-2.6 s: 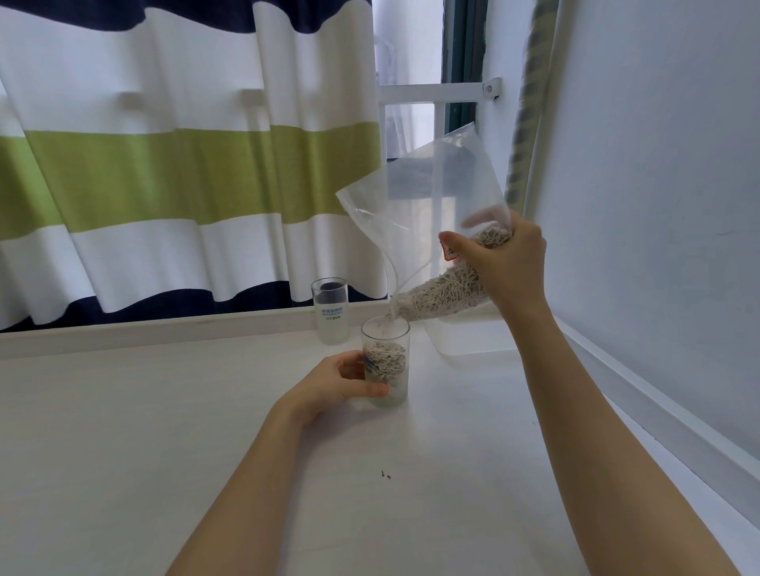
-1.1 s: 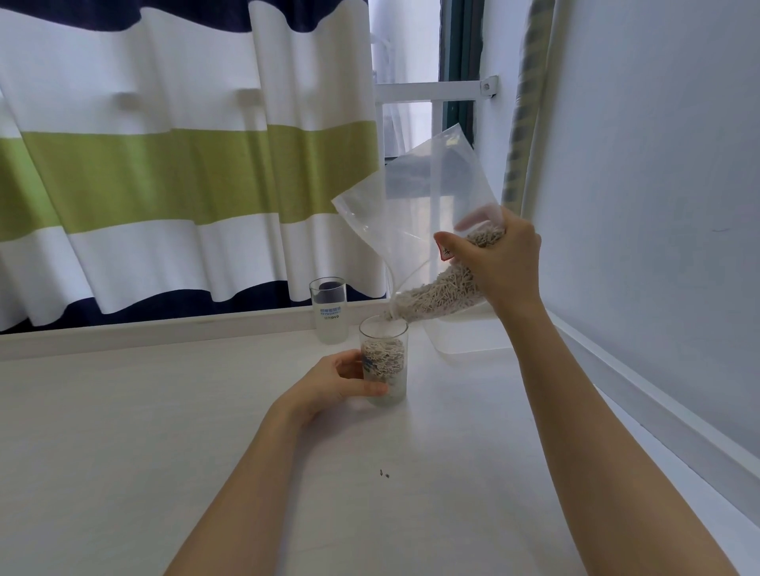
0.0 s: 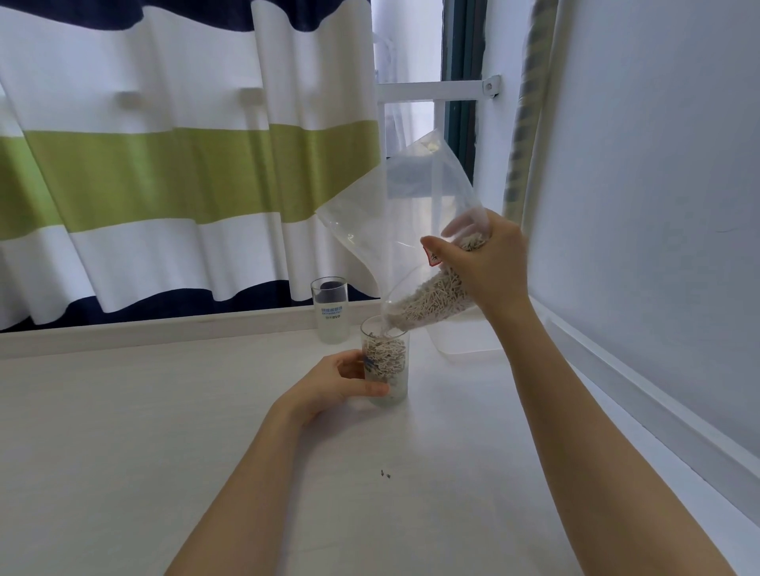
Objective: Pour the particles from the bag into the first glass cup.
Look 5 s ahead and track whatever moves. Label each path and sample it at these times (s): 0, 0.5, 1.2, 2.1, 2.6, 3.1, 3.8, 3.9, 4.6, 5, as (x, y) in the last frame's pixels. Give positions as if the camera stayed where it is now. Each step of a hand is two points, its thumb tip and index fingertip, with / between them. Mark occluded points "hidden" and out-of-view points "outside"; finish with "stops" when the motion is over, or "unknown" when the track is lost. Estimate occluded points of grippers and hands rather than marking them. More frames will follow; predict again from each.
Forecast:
clear plastic bag of pellets: (416, 234) (426, 226) (424, 230) (421, 231) (418, 239) (422, 234) (429, 227) stops
right hand: (423, 234)/(446, 232) (432, 227)/(452, 236) (429, 231)/(449, 243) (427, 233)/(448, 247) (427, 242)/(445, 253) (429, 234)/(447, 248) (436, 228)/(456, 241) stops

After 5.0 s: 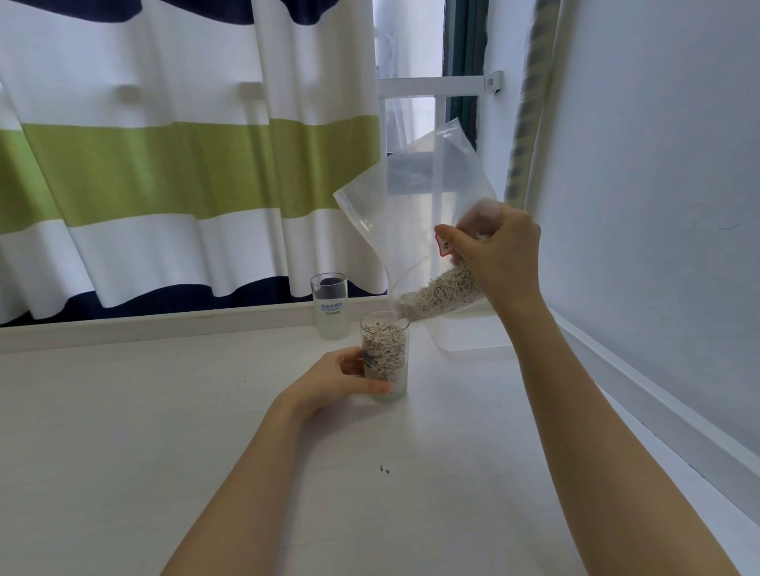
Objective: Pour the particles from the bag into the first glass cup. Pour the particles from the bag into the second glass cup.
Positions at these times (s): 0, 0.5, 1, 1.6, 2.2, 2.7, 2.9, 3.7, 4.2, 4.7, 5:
clear plastic bag of pellets: (427, 222) (426, 221) (426, 217) (459, 237) (483, 253) (494, 253) (497, 250) (493, 254) (475, 264) stops
glass cup with blue print: (385, 356) (385, 356) (385, 356) (385, 356) (385, 356) (398, 356) (403, 351) (374, 305) stops
left hand: (386, 392)/(389, 359) (388, 393)/(390, 359) (390, 393)/(391, 360) (393, 387)/(391, 344) (400, 372)/(393, 334) (417, 370)/(406, 336) (422, 364)/(409, 331) (397, 316)/(372, 289) (397, 310)/(373, 291) (378, 319)/(364, 314) (369, 321)/(363, 326)
right hand: (435, 222)/(454, 236) (434, 224)/(454, 237) (435, 222)/(454, 235) (467, 232)/(482, 248) (481, 255)/(487, 265) (501, 258)/(495, 260) (503, 255)/(495, 257) (496, 258)/(494, 262) (470, 265)/(473, 274) stops

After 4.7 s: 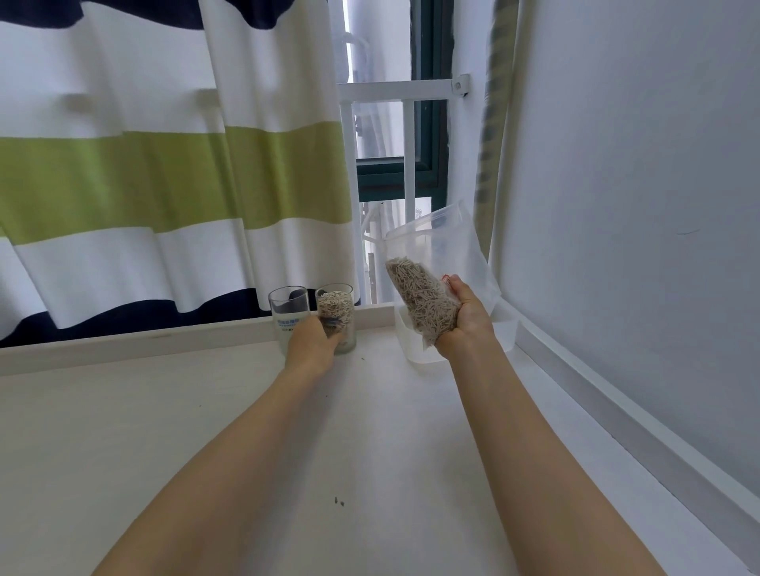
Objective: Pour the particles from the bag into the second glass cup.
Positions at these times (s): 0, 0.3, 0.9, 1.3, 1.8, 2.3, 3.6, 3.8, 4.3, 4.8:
clear plastic bag of pellets: (437, 272) (439, 270) (437, 271) (428, 271) (413, 270) (402, 273) (404, 276) (400, 271) (400, 256) (402, 250)
glass cup with blue print: (291, 321) (291, 321) (291, 321) (291, 321) (291, 321) (291, 321) (298, 332) (309, 350) (329, 375) (339, 383)
left hand: (344, 333)/(331, 328) (335, 336)/(330, 341) (406, 359)/(390, 333) (399, 377)/(387, 347) (393, 412)/(385, 386) (353, 408)/(339, 374) (318, 333)/(291, 326) (329, 352)/(302, 342) (351, 379)/(321, 364) (359, 390)/(331, 370)
right hand: (432, 273)/(435, 283) (433, 273)/(437, 280) (433, 272)/(435, 282) (425, 272)/(428, 280) (406, 275)/(411, 283) (400, 276)/(406, 284) (401, 279)/(407, 287) (399, 275)/(406, 285) (406, 259)/(421, 271) (408, 241)/(422, 258)

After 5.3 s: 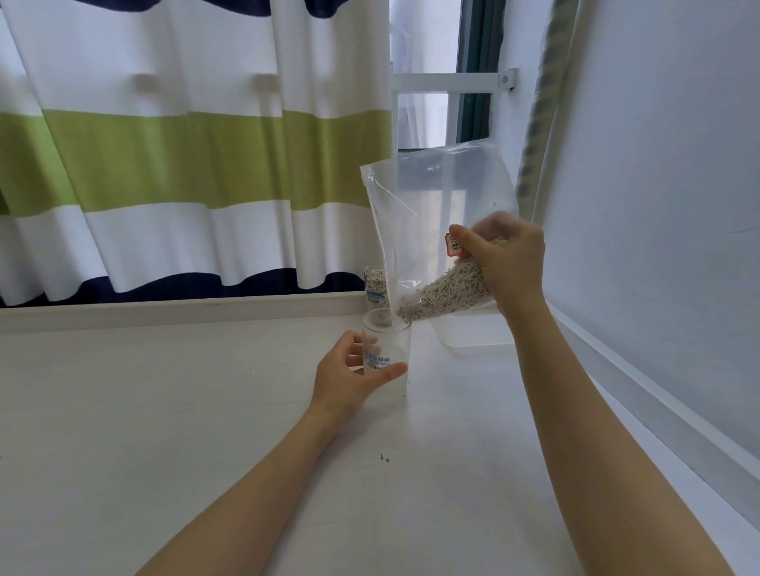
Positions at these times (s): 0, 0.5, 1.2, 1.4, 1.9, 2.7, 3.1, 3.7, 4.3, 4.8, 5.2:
clear plastic bag of pellets: (442, 230) (433, 229) (415, 234) (410, 233) (405, 235) (402, 232) (397, 232) (405, 234) (402, 230) stops
left hand: (403, 364)/(378, 343) (403, 365)/(377, 339) (400, 368)/(374, 344) (403, 385)/(376, 345) (391, 385)/(371, 347) stops
right hand: (450, 226)/(465, 238) (444, 229)/(460, 241) (427, 235)/(440, 246) (425, 234)/(440, 247) (418, 231)/(432, 240) (416, 236)/(432, 241) (411, 235)/(426, 236) (420, 236)/(433, 237) (417, 231)/(431, 232) stops

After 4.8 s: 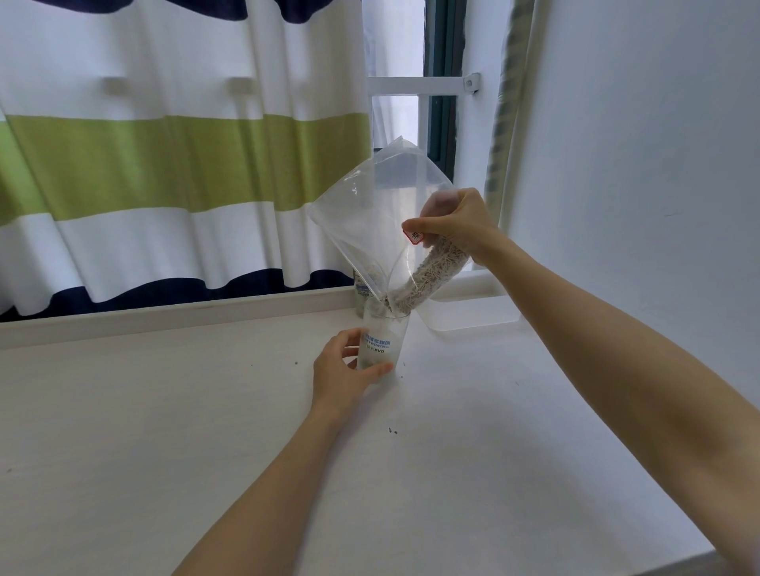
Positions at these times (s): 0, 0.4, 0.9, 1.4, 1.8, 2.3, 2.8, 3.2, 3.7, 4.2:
clear plastic bag of pellets: (393, 227) (391, 227) (387, 229) (418, 232) (447, 265) (434, 287) (431, 311) (437, 299) (431, 273) (430, 242)
right hand: (405, 224)/(419, 226) (403, 226)/(416, 228) (401, 227)/(415, 227) (429, 233)/(447, 236) (456, 267)/(465, 276) (438, 308)/(434, 300) (447, 336)/(427, 338) (447, 344)/(437, 296) (449, 305)/(452, 282) (443, 287)/(445, 257)

